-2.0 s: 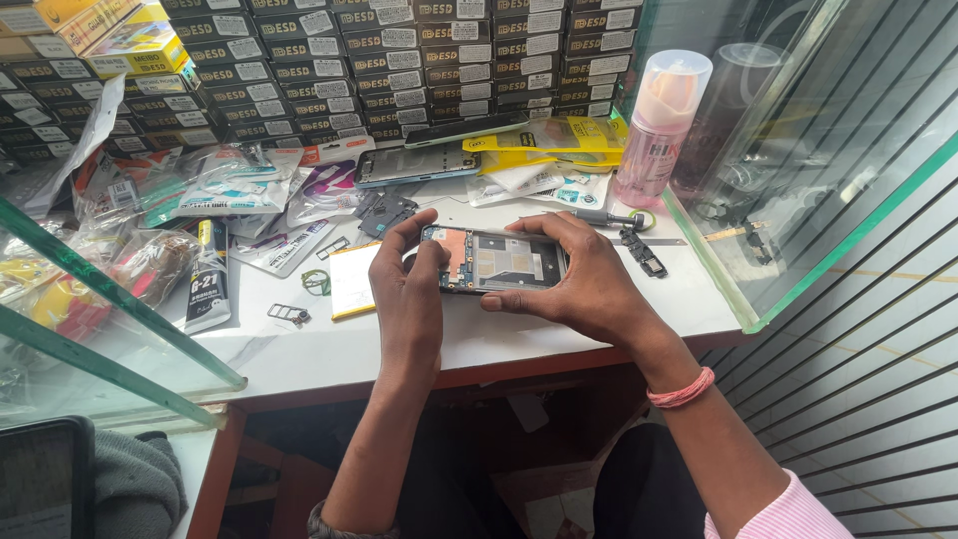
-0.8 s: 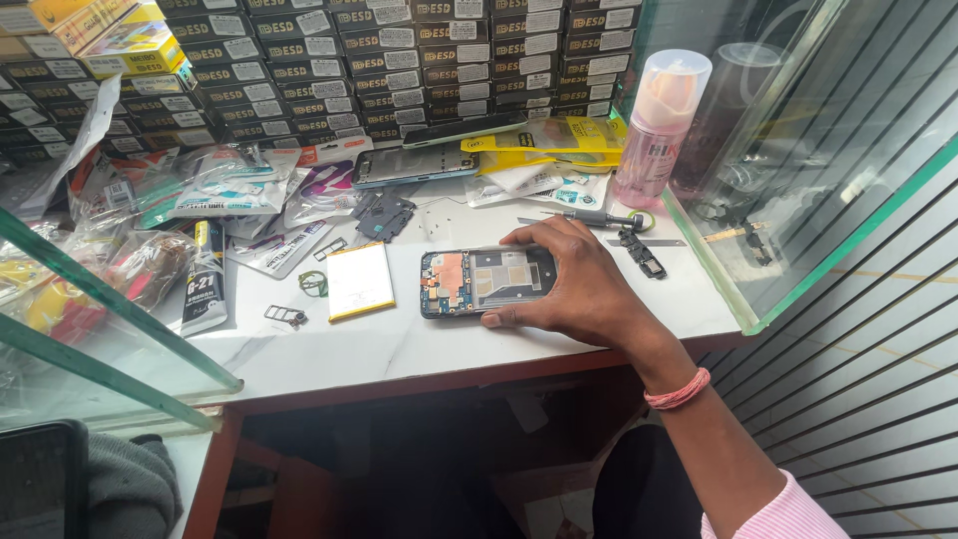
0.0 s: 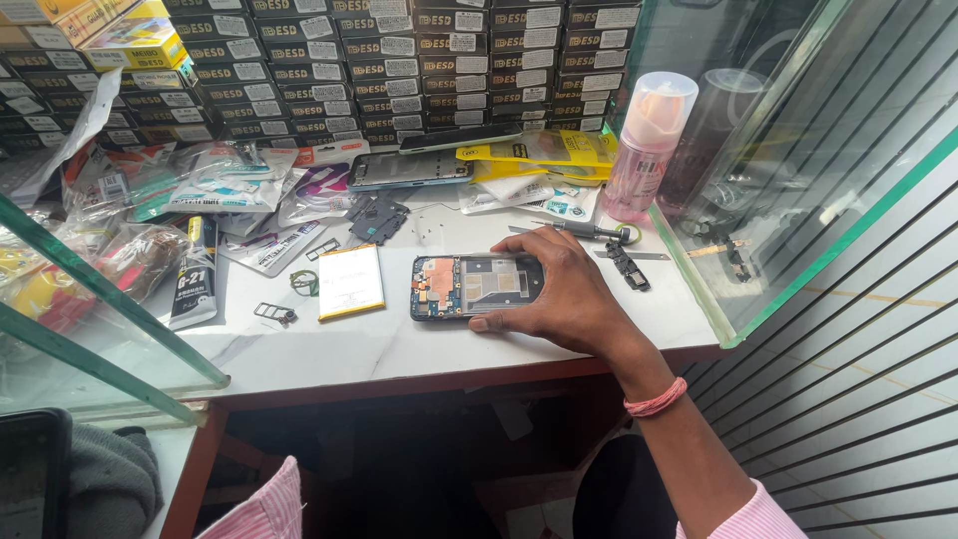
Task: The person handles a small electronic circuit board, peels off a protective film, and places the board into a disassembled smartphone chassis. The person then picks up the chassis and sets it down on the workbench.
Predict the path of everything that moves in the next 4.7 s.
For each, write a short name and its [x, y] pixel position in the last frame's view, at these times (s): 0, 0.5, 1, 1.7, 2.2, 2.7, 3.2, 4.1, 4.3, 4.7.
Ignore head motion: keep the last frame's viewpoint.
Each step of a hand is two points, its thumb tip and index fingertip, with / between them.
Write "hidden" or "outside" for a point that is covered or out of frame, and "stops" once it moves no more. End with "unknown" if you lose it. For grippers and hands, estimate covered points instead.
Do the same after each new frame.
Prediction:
left hand: [421, 326]/[418, 292] [409, 363]/[405, 329] [391, 378]/[385, 342] [265, 484]/[276, 398] [454, 276]/[434, 228] [449, 300]/[443, 255] [424, 262]/[405, 230] [311, 242]/[320, 222] [342, 245]/[349, 239] [343, 245]/[351, 232]
right hand: [474, 333]/[500, 256] [475, 337]/[499, 258] [474, 337]/[502, 260] [476, 335]/[502, 255] [482, 330]/[503, 254] [480, 341]/[503, 264] [647, 207]/[621, 222] [589, 186]/[580, 217] [646, 170]/[607, 203] [713, 169]/[657, 185]

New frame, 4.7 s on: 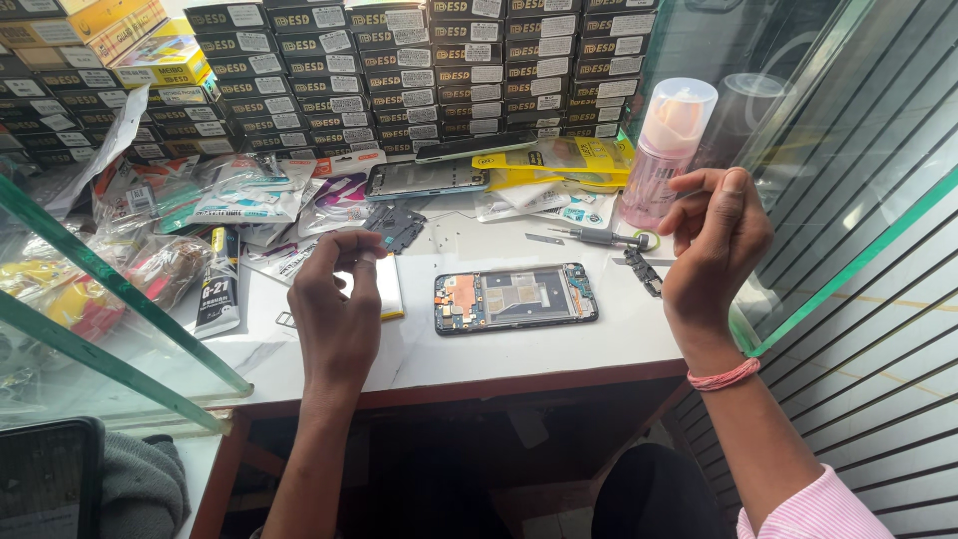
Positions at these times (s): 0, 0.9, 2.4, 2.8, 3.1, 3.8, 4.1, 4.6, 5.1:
open smartphone chassis: [515, 298] [515, 298] [520, 308] [522, 308] [523, 306] [521, 286] [520, 233] [523, 219] [512, 246]
left hand: [363, 254]/[371, 242] [384, 253]/[375, 252] [471, 293]/[494, 284] [499, 314]/[491, 273] [500, 350]/[508, 269] [511, 261]/[509, 256] [497, 231]/[471, 184] [548, 230]/[517, 208] [444, 251]/[408, 235]
right hand: [739, 175]/[681, 192] [666, 187]/[635, 207] [566, 283]/[560, 269] [563, 275]/[559, 267] [563, 284]/[559, 271] [561, 272]/[557, 257] [568, 241]/[564, 226] [551, 264]/[565, 230] [548, 280]/[543, 241]

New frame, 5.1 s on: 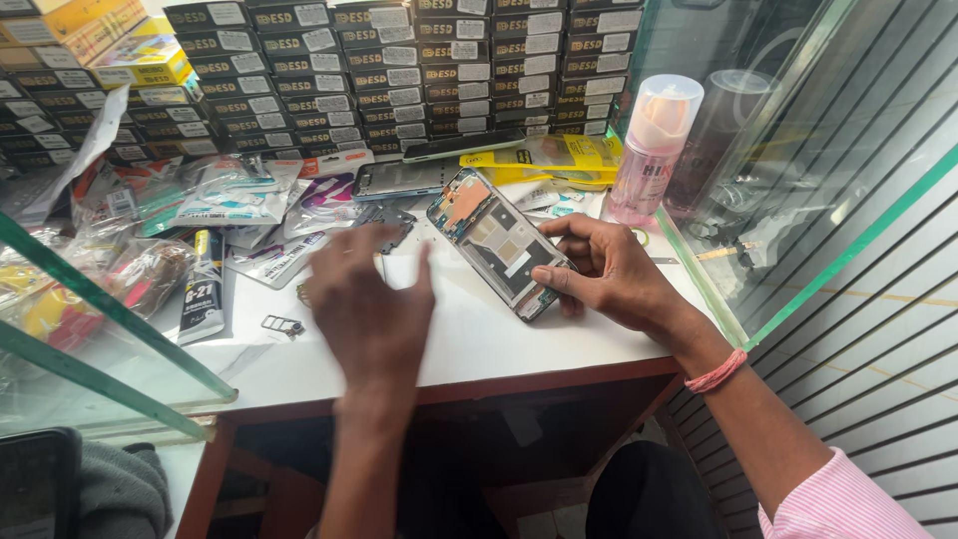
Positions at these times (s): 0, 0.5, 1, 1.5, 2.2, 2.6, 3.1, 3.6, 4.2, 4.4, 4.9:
open smartphone chassis: [500, 244] [511, 245] [511, 247] [510, 249] [505, 279] [503, 303] [499, 300] stops
white phone battery with yellow edges: [357, 285] [360, 277] [344, 266] [353, 293] [351, 306] stops
small thin metal blade: [531, 239] [531, 239] [531, 239] [531, 239] [531, 239] [531, 239] [531, 239] [540, 265] [545, 269] stops
left hand: [431, 250]/[395, 235] [363, 287]/[336, 302] [307, 263]/[313, 246] [332, 293]/[318, 269] [494, 243]/[494, 219] [481, 277]/[489, 273] [473, 289]/[486, 281] [472, 285]/[488, 266] [465, 281]/[471, 256] stops
right hand: [536, 278]/[531, 238] [543, 269]/[535, 235] [545, 266]/[537, 237] [546, 266]/[540, 234] [538, 289]/[530, 259] [539, 292]/[530, 268] [555, 257]/[538, 239] [548, 270]/[553, 263] [551, 273]/[558, 260] [552, 268]/[560, 263] [566, 279]/[562, 269]

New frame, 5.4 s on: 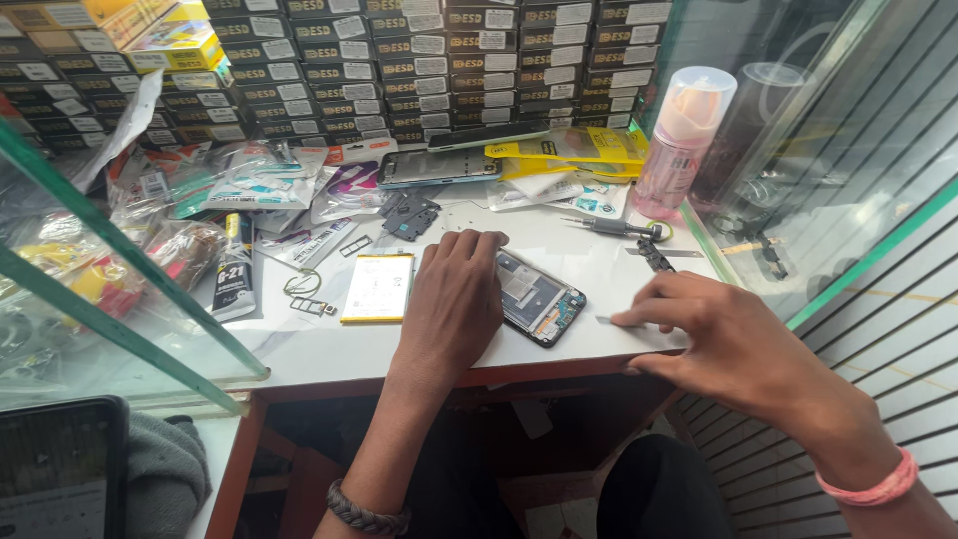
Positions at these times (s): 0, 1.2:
small thin metal blade: [611, 320] [504, 254]
left hand: [485, 267]/[494, 241] [512, 290]/[492, 231]
right hand: [630, 373]/[610, 315] [522, 260]/[518, 246]

